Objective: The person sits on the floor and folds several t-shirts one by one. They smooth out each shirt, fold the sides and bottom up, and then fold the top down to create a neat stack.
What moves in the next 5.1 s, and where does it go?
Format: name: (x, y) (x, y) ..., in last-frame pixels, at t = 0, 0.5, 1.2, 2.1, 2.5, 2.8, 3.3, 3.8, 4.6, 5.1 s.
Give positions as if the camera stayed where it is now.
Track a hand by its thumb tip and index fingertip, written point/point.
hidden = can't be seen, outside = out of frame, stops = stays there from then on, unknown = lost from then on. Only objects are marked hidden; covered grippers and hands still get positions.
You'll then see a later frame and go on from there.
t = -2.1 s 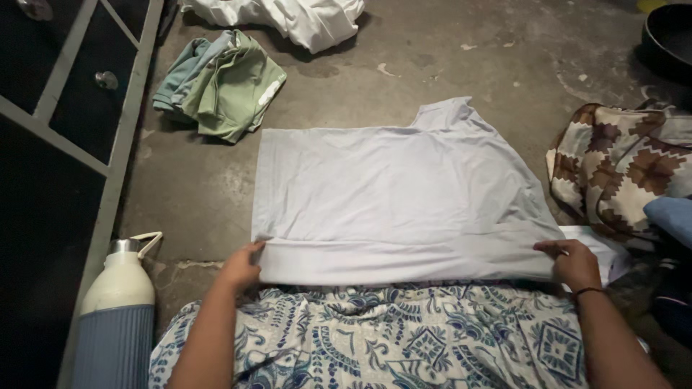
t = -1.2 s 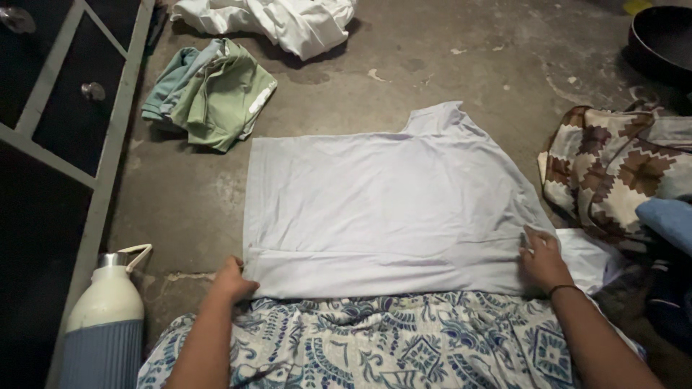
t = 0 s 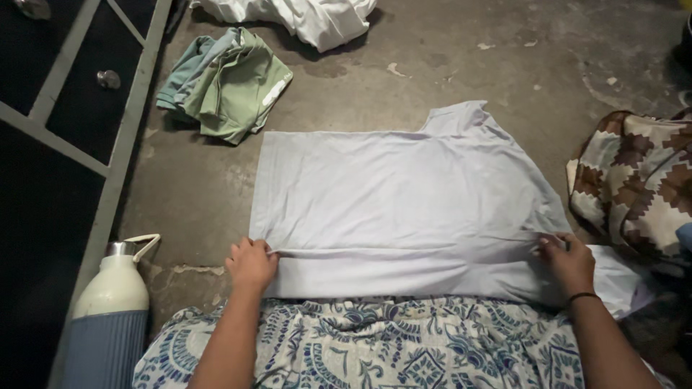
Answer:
pale lavender t-shirt: (410, 215) (408, 215) (405, 220) (406, 217) (403, 223) stops
left hand: (275, 257)/(265, 250) (304, 272)/(290, 239) (309, 273)/(297, 239) (276, 276)/(246, 259) (259, 273)/(239, 252) (290, 248)/(274, 228) (297, 225)/(284, 201) (276, 210)/(258, 188) (291, 195)/(274, 174) (285, 219)/(268, 197)
right hand: (544, 241)/(556, 239) (508, 288)/(536, 265) (493, 248)/(490, 238) (490, 252)/(512, 228) (504, 248)/(524, 226) (509, 246)/(524, 227) (480, 223)/(488, 203) (483, 187)/(504, 167) (423, 183)/(436, 159) (425, 217)/(441, 188)

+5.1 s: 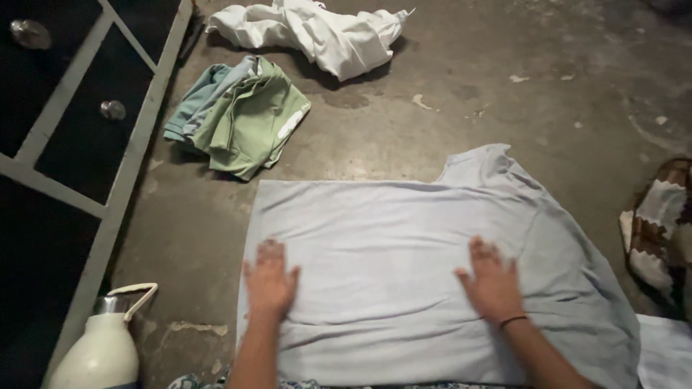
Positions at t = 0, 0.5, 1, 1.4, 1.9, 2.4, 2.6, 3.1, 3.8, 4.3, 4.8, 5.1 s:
pale lavender t-shirt: (427, 279) (430, 277) (426, 273) (430, 277) (427, 304) (422, 302) (424, 302) (426, 306) (413, 309) stops
left hand: (296, 268)/(279, 242) (329, 233)/(313, 206) (287, 198)/(284, 172) (283, 200)/(285, 193) (268, 298)/(278, 279) (254, 280)/(239, 262) (259, 283)/(250, 259) (244, 281)/(240, 251) (486, 273)/(467, 260) (474, 258)/(488, 249) (470, 256)/(480, 230) (485, 259)/(494, 230)
right hand: (458, 271)/(476, 238) (421, 237)/(429, 208) (520, 189)/(532, 176) (543, 184)/(544, 178) (602, 281)/(595, 272) (520, 270)/(542, 244) (529, 263)/(547, 246) (536, 275)/(558, 256) (538, 279)/(548, 278) (556, 265)/(549, 249) (540, 269)/(554, 243) (535, 264)/(555, 239)

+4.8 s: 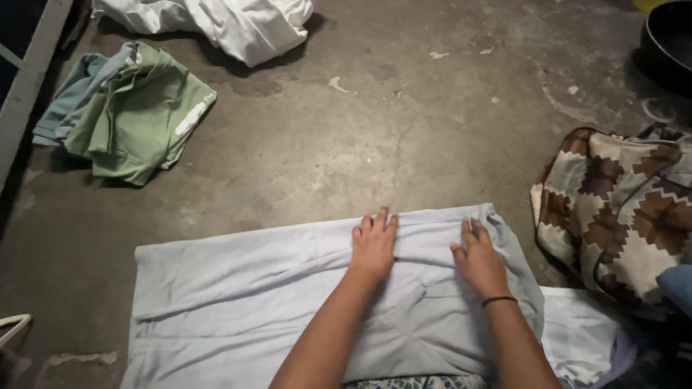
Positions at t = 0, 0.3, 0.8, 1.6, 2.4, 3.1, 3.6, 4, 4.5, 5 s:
pale lavender t-shirt: (333, 303) (333, 302) (338, 300) (347, 276) (346, 270) (344, 270) (344, 267) (344, 272) (342, 271) (337, 271)
left hand: (386, 241)/(395, 213) (399, 242)/(406, 213) (246, 227)/(246, 208) (184, 219)/(180, 208) (168, 258)/(166, 251) (241, 248)/(222, 221) (184, 241)/(149, 221) (167, 295)/(177, 278) (168, 331)/(185, 312) (169, 324)/(187, 292)
right hand: (453, 246)/(465, 219) (446, 242)/(463, 216) (480, 223)/(492, 211) (488, 200)/(499, 186) (371, 219)/(374, 218) (284, 273)/(288, 234) (363, 247)/(372, 214) (445, 270)/(436, 253) (515, 317)/(499, 299) (490, 295)/(473, 277)

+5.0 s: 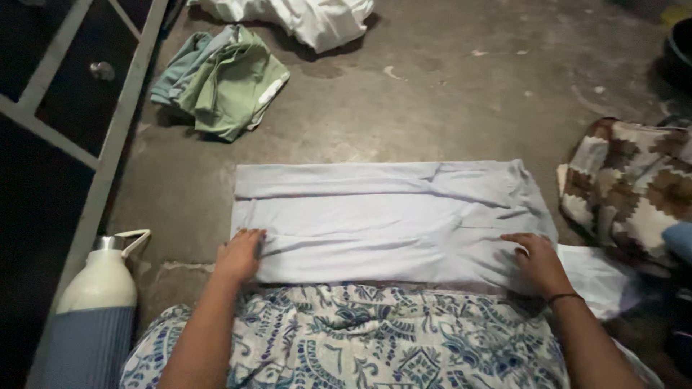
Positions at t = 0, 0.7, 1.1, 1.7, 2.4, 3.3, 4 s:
left hand: (250, 254)/(263, 232) (249, 245)/(249, 238) (231, 250)/(238, 250) (240, 262)/(248, 257) (273, 254)/(268, 255) (453, 256)/(462, 248) (443, 258)/(448, 253)
right hand: (518, 251)/(503, 237) (436, 251)/(437, 242) (443, 250)/(438, 245) (447, 266)/(433, 255) (528, 255)/(521, 237) (532, 256)/(523, 242) (523, 263)/(533, 251)

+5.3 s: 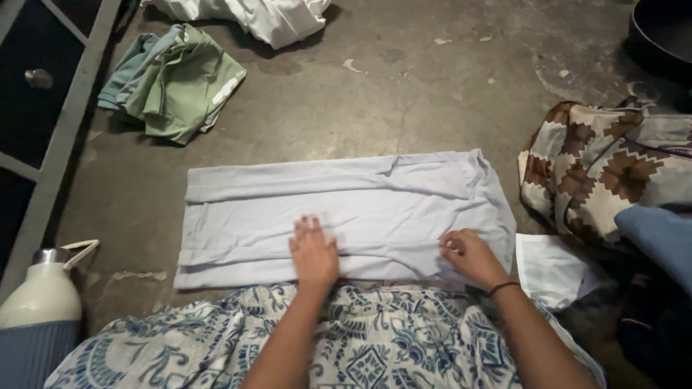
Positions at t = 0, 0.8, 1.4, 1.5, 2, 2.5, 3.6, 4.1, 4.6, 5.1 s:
pale lavender t-shirt: (344, 220) (342, 221) (346, 219) (344, 219) (335, 231) (333, 228) stops
left hand: (333, 240)/(313, 217) (251, 248)/(222, 230) (312, 212)/(308, 192) (343, 203)/(348, 186) (397, 171)/(390, 154) (389, 197)/(398, 192) (382, 172)/(383, 154) (397, 180)/(400, 171) (399, 187)/(397, 163) (315, 203)/(302, 180)
right hand: (443, 253)/(444, 246) (392, 273)/(387, 239) (458, 211)/(451, 202) (461, 201)/(451, 191) (449, 175)/(459, 156) (472, 197)/(456, 191) (444, 171)/(445, 150) (443, 175)/(450, 161) (422, 180)/(431, 153) (455, 197)/(473, 176)

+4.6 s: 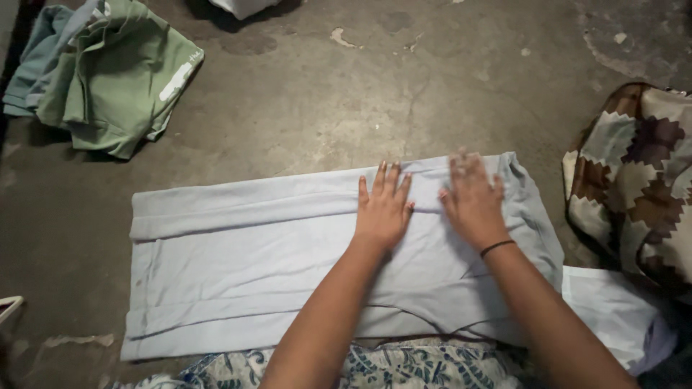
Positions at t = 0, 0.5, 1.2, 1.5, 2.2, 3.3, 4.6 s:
pale lavender t-shirt: (332, 253) (332, 256) (344, 240) (334, 252) (344, 256) (334, 258) (402, 258)
left hand: (413, 204)/(409, 172) (306, 231)/(288, 200) (217, 330)/(216, 302) (210, 300)/(200, 277) (183, 306)/(158, 292) (174, 307)/(165, 300) (357, 334)/(345, 286)
right hand: (442, 192)/(454, 156) (487, 215)/(509, 186) (543, 307)/(540, 284) (475, 311)/(479, 284) (245, 281)/(264, 241) (165, 212)/(168, 204) (365, 206)/(363, 174)

